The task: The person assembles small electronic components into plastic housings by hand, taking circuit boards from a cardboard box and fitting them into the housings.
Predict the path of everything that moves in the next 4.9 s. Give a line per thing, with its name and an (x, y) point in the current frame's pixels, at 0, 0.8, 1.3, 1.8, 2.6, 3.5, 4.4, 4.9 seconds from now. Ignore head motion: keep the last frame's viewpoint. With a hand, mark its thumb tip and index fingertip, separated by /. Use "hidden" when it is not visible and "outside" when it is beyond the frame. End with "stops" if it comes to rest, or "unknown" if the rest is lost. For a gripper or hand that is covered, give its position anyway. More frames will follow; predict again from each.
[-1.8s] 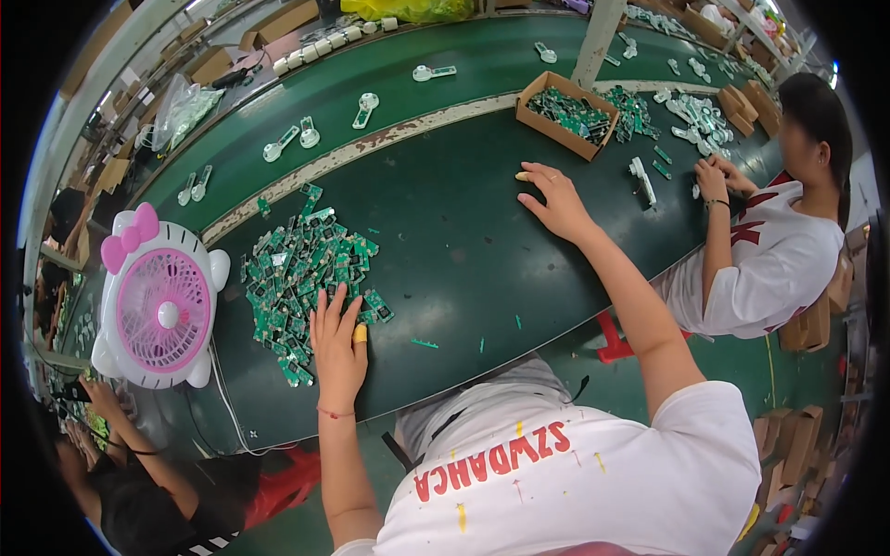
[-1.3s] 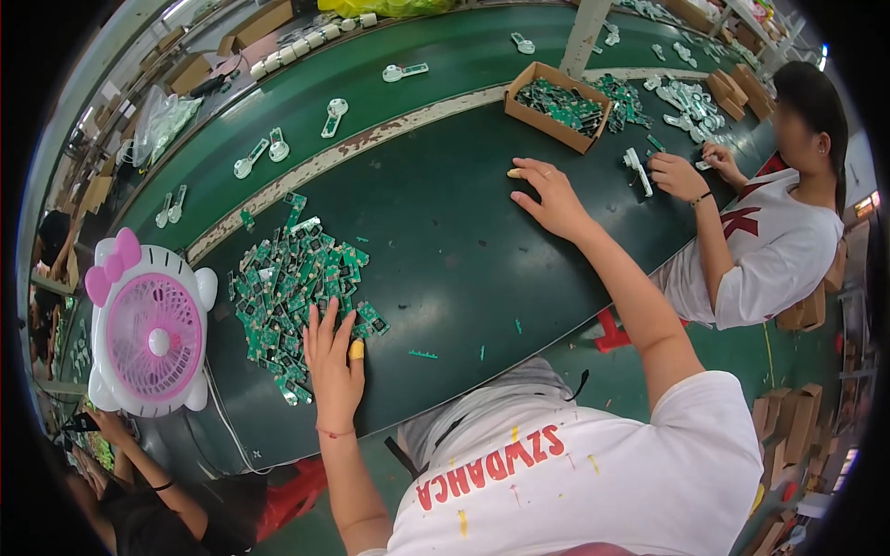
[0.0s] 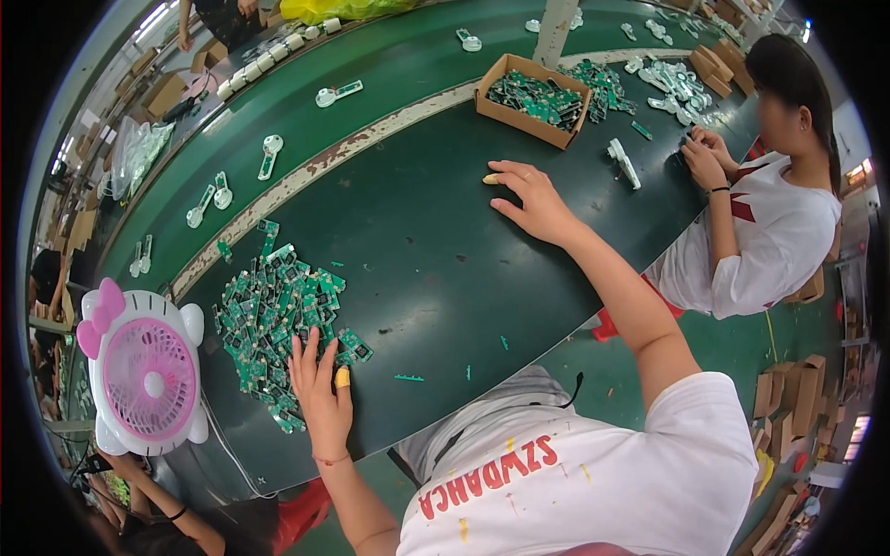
white plastic fan housing: (623, 163) (623, 163) (623, 163) (623, 163) (588, 124) (583, 131) stops
white plastic fan housing: hidden hidden hidden hidden (533, 22) (533, 22) (498, 47) (386, 341)
right hand: (497, 202)/(494, 180) (496, 203)/(493, 180) (496, 202)/(495, 180) (600, 157)/(606, 139) (580, 133)/(599, 132) (504, 37)/(503, 31) (479, 34)/(485, 29) (397, 329)/(384, 310)

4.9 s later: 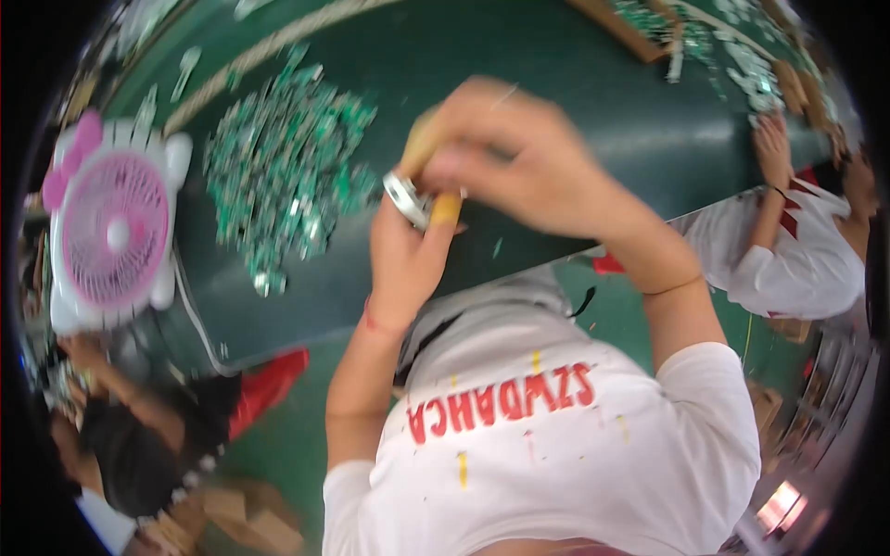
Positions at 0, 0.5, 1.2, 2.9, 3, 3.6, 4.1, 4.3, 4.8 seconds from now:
white plastic fan housing: (407, 200) (496, 183) (487, 225) (465, 222) (472, 209) (482, 242) (491, 255) (496, 250) (517, 251)
small green circuit board: hidden (339, 222) (333, 219) (395, 208) (387, 207) (413, 226) (420, 237) (417, 236) (428, 247)
left hand: (452, 199)/(431, 149) (480, 251)/(421, 164) (345, 217)/(346, 195) (397, 240)/(402, 182) (389, 234)/(390, 175) (407, 239)/(418, 181) (405, 243)/(421, 189) (406, 247)/(417, 188) (411, 254)/(430, 198)
right hand: (449, 171)/(438, 143) (473, 182)/(460, 169) (456, 216)/(444, 212) (448, 214)/(447, 204) (449, 202)/(448, 193) (435, 231)/(434, 237) (434, 244)/(436, 248) (435, 238)/(438, 243) (440, 242)/(444, 250)

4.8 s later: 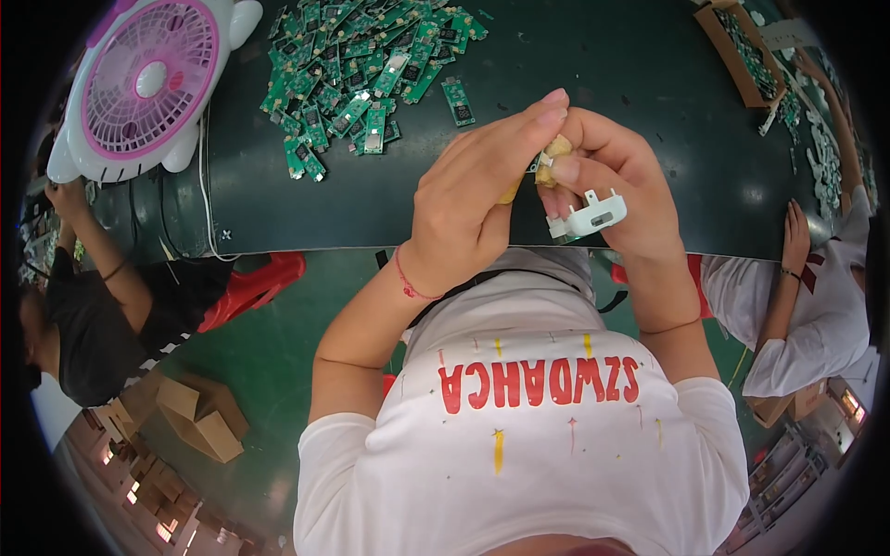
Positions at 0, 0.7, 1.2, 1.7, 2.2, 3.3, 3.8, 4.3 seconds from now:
white plastic fan housing: (590, 214) (524, 172) (486, 145) (491, 127) (493, 113) (515, 107) (509, 105) (478, 92)
small green circuit board: (538, 163) (502, 115) (527, 111) (516, 160) (513, 145) (522, 148) (518, 144) hidden
left hand: (498, 169)/(559, 114) (494, 146)/(518, 113) (469, 116)/(461, 71) (480, 131)/(463, 61) (483, 100)/(461, 43) (507, 107)/(489, 36) (487, 95)/(477, 37) (509, 107)/(441, 41)
right hand: (552, 163)/(546, 175) (527, 150)/(538, 142) (551, 127)/(536, 100) (514, 157)/(505, 123) (515, 136)/(516, 108) (529, 137)/(532, 116) (519, 133)/(534, 105) (495, 141)/(491, 126)

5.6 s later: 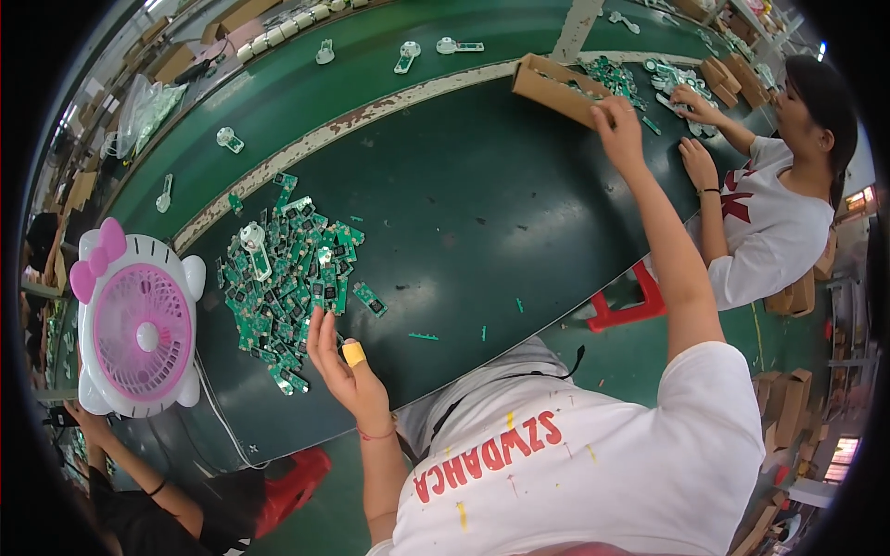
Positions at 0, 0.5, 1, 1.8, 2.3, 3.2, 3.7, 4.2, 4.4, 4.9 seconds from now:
shallow cardboard box: (562, 92) (610, 89) (600, 84) (577, 98) (340, 292) hidden hidden hidden hidden hidden
batch of green circuit boards: (580, 88) hidden hidden (604, 105) stops
left hand: (350, 342)/(329, 313) (350, 337)/(331, 310) (350, 340)/(332, 310) (352, 341)/(336, 312) (311, 364)/(280, 339) (322, 345)/(293, 326) (323, 352)/(295, 332) (316, 350)/(292, 327) (352, 363)/(336, 333) (440, 337)/(448, 306)
right hand: (595, 110)/(598, 106) (649, 66)/(645, 73) (644, 64)/(635, 68) (627, 100)/(629, 107) (434, 215)/(424, 214) unknown

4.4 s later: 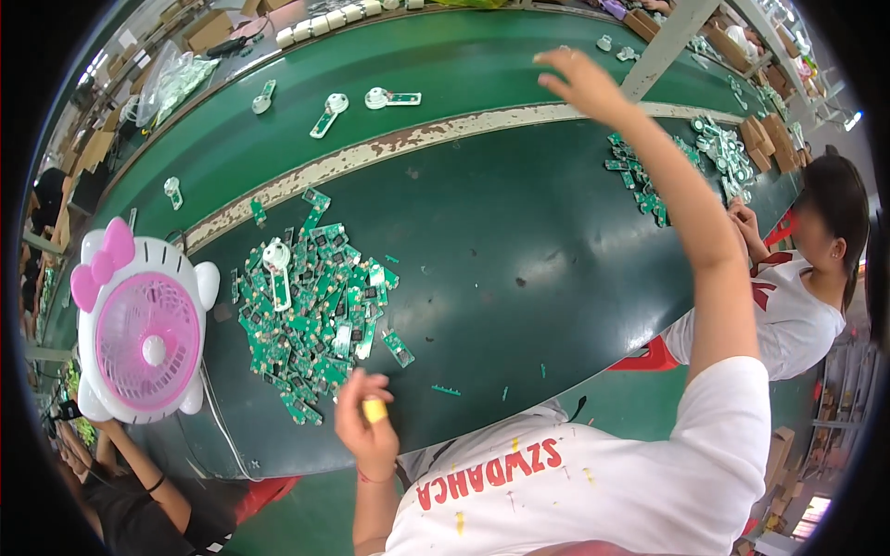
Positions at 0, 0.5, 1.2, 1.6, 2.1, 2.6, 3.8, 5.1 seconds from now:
white plastic fan housing: hidden hidden (609, 51) (609, 51) (608, 54) (497, 192) (460, 380) (458, 439)
small green circuit board: (398, 347) (398, 347) (398, 347) (398, 347) (398, 347) hidden (399, 335) (437, 376)
left hand: (372, 401)/(361, 371) (462, 386)/(476, 358) (473, 381)/(485, 357) (487, 373)/(496, 349) (491, 334)/(499, 320) (456, 339)/(469, 314) (402, 355)/(390, 334) (421, 381)/(436, 354)
right hand: (543, 80)/(540, 59) (524, 108)/(534, 94) (533, 107)/(544, 94) (548, 77)/(573, 70) (583, 59)/(592, 59) (496, 224)/(486, 216) (455, 328)/(448, 328) (442, 374)/(445, 380)

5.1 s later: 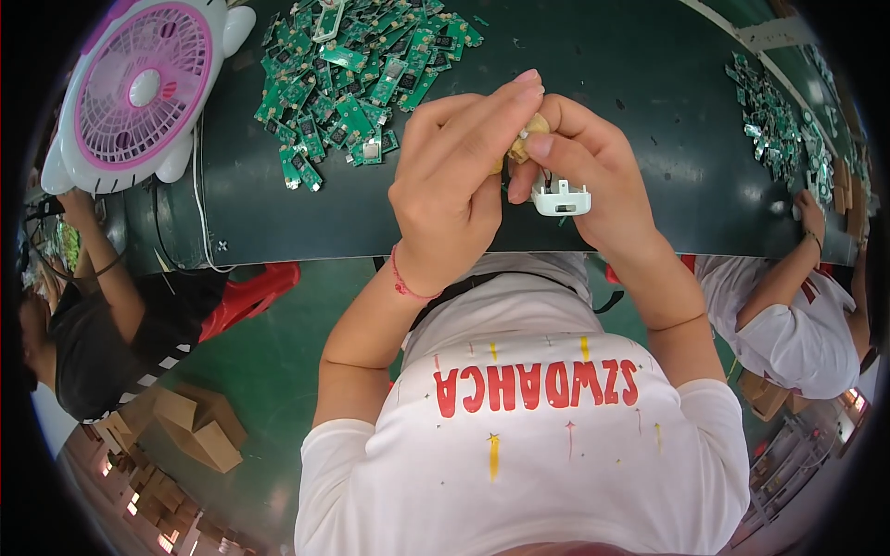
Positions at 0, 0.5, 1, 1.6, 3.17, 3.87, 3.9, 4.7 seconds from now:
white plastic fan housing: (560, 197) (526, 166) (483, 202) (496, 150) (490, 102) outside outside hidden
small green circuit board: (512, 143) hidden hidden (539, 150) (509, 135) outside outside hidden
left hand: (484, 147)/(534, 96) (451, 144)/(478, 83) (460, 139)/(484, 151) (499, 133)/(484, 61) (477, 99)/(466, 39) (530, 125)/(486, 52) (534, 129)/(500, 56) (504, 96)/(467, 36)
right hand: (524, 137)/(520, 153) (480, 138)/(478, 137) (501, 171)/(489, 160) (531, 139)/(511, 98) (510, 129)/(530, 82) outside outside (583, 89)/(563, 47)

